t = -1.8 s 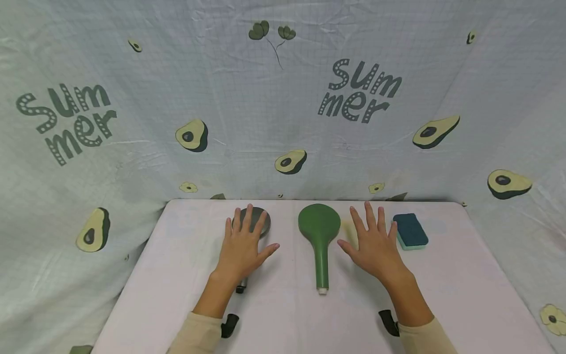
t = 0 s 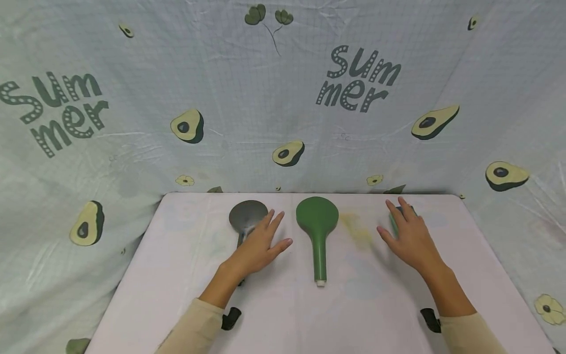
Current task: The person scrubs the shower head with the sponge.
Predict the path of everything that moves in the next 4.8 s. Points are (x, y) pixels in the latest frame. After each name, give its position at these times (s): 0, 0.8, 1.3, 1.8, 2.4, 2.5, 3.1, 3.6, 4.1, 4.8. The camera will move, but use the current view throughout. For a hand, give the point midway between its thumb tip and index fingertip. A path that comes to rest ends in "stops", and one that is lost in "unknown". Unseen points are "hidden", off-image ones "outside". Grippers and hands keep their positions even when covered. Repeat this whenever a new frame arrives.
green shower head: (317, 226) (317, 226) (317, 226) (317, 227) (315, 223) (315, 222) (316, 220) (317, 219) (316, 212) (315, 204)
blue and mint sponge: (395, 222) (395, 222) (395, 222) (399, 218) (400, 214) (401, 214) (401, 212) (401, 213) (394, 207) (358, 195)
left hand: (284, 227) (301, 233) (309, 238) (315, 245) (318, 243) (318, 241) (319, 238) (320, 238) (319, 236) (315, 233)
right hand: (379, 215) (394, 212) (394, 216) (391, 219) (392, 218) (393, 218) (392, 216) (395, 217) (388, 209) (352, 203)

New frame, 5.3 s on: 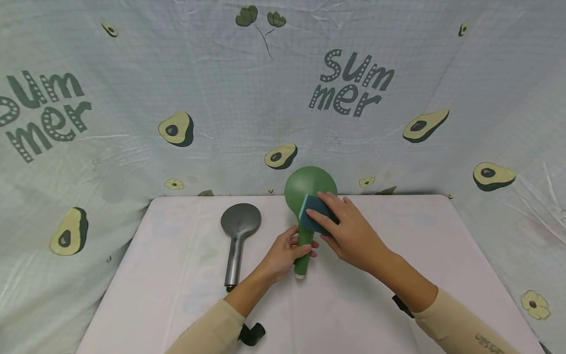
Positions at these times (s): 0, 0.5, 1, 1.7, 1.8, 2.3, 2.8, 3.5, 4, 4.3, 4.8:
green shower head: (305, 196) (306, 192) (310, 203) (310, 208) (309, 212) (314, 191) (315, 203) (314, 189) (302, 199) (311, 198) (294, 192)
blue and mint sponge: (316, 213) (303, 217) (316, 177) (309, 179) (305, 192) (304, 217) (324, 161) (306, 214) (322, 189) (338, 163) (315, 193)
left hand: (307, 235) (306, 233) (311, 236) (310, 239) (308, 238) (309, 236) (310, 238) (309, 236) (307, 232) (306, 235) (299, 227)
right hand: (311, 225) (299, 229) (307, 187) (302, 194) (299, 206) (302, 226) (316, 172) (302, 225) (316, 203) (332, 171) (309, 205)

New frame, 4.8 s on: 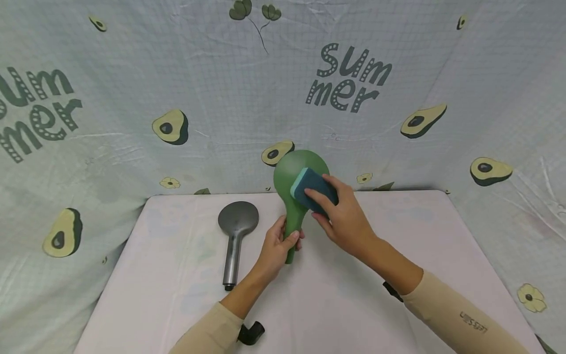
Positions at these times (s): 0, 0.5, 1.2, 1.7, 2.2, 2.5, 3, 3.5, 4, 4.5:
green shower head: (292, 190) (292, 182) (294, 192) (295, 182) (306, 200) (307, 205) (299, 215) (312, 178) (310, 202) (309, 180)
blue and mint sponge: (312, 191) (309, 193) (320, 176) (301, 205) (334, 160) (336, 160) (308, 192) (298, 202) (329, 161) (304, 198)
right hand: (306, 203) (303, 205) (311, 188) (297, 218) (329, 166) (331, 165) (301, 207) (294, 213) (320, 171) (298, 211)

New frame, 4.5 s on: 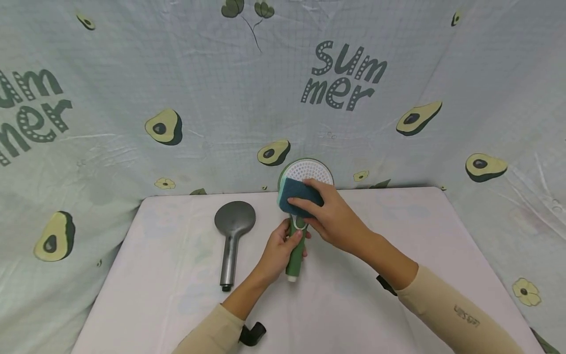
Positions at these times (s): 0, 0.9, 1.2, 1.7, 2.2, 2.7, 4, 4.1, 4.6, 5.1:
green shower head: (305, 179) (303, 200) (298, 207) (296, 187) (298, 197) (288, 183) (283, 190) (284, 190) (289, 195) (289, 193)
blue and mint sponge: (300, 198) (314, 160) (303, 190) (306, 203) (327, 159) (299, 206) (307, 199) (311, 190) (327, 170) (332, 179)
left hand: (300, 226) (302, 229) (301, 227) (299, 225) (296, 227) (289, 222) (287, 220) (287, 221) stops
right hand: (294, 211) (305, 175) (296, 204) (299, 216) (318, 173) (291, 220) (300, 211) (306, 204) (327, 173) (335, 179)

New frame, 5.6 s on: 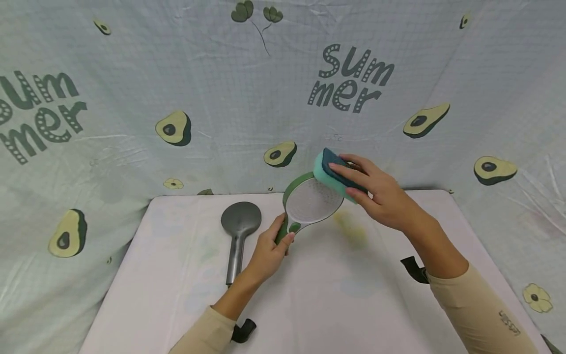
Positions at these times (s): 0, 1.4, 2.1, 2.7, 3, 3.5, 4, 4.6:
green shower head: (308, 205) (294, 217) (300, 203) (295, 217) (308, 193) (294, 198) (282, 204) (291, 199)
blue and mint sponge: (336, 174) (310, 196) (318, 184) (312, 197) (302, 214) (330, 194) (340, 197) (334, 200)
left hand: (291, 224) (291, 222) (289, 219) (290, 222) (292, 223) (289, 218) (278, 212) (284, 203)
right hand: (334, 181) (305, 211) (313, 199) (307, 211) (297, 227) (320, 210) (333, 211) (326, 214)

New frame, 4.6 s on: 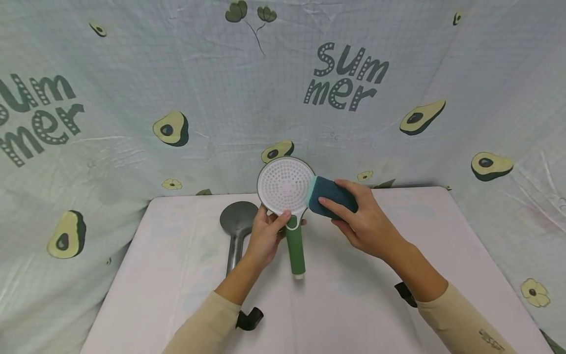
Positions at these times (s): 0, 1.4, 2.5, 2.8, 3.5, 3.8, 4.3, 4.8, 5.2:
green shower head: (288, 198) (287, 182) (290, 184) (288, 182) (281, 179) (287, 181) (268, 173) (274, 172) (283, 178)
blue and mint sponge: (331, 198) (303, 247) (300, 236) (296, 216) (302, 229) (311, 193) (314, 227) (307, 216) (310, 192)
left hand: (281, 202) (280, 186) (284, 185) (281, 184) (272, 180) (271, 180) (254, 174) (261, 176) (268, 180)
right hand: (323, 212) (298, 259) (298, 245) (295, 229) (296, 240) (307, 200) (312, 230) (304, 222) (307, 203)

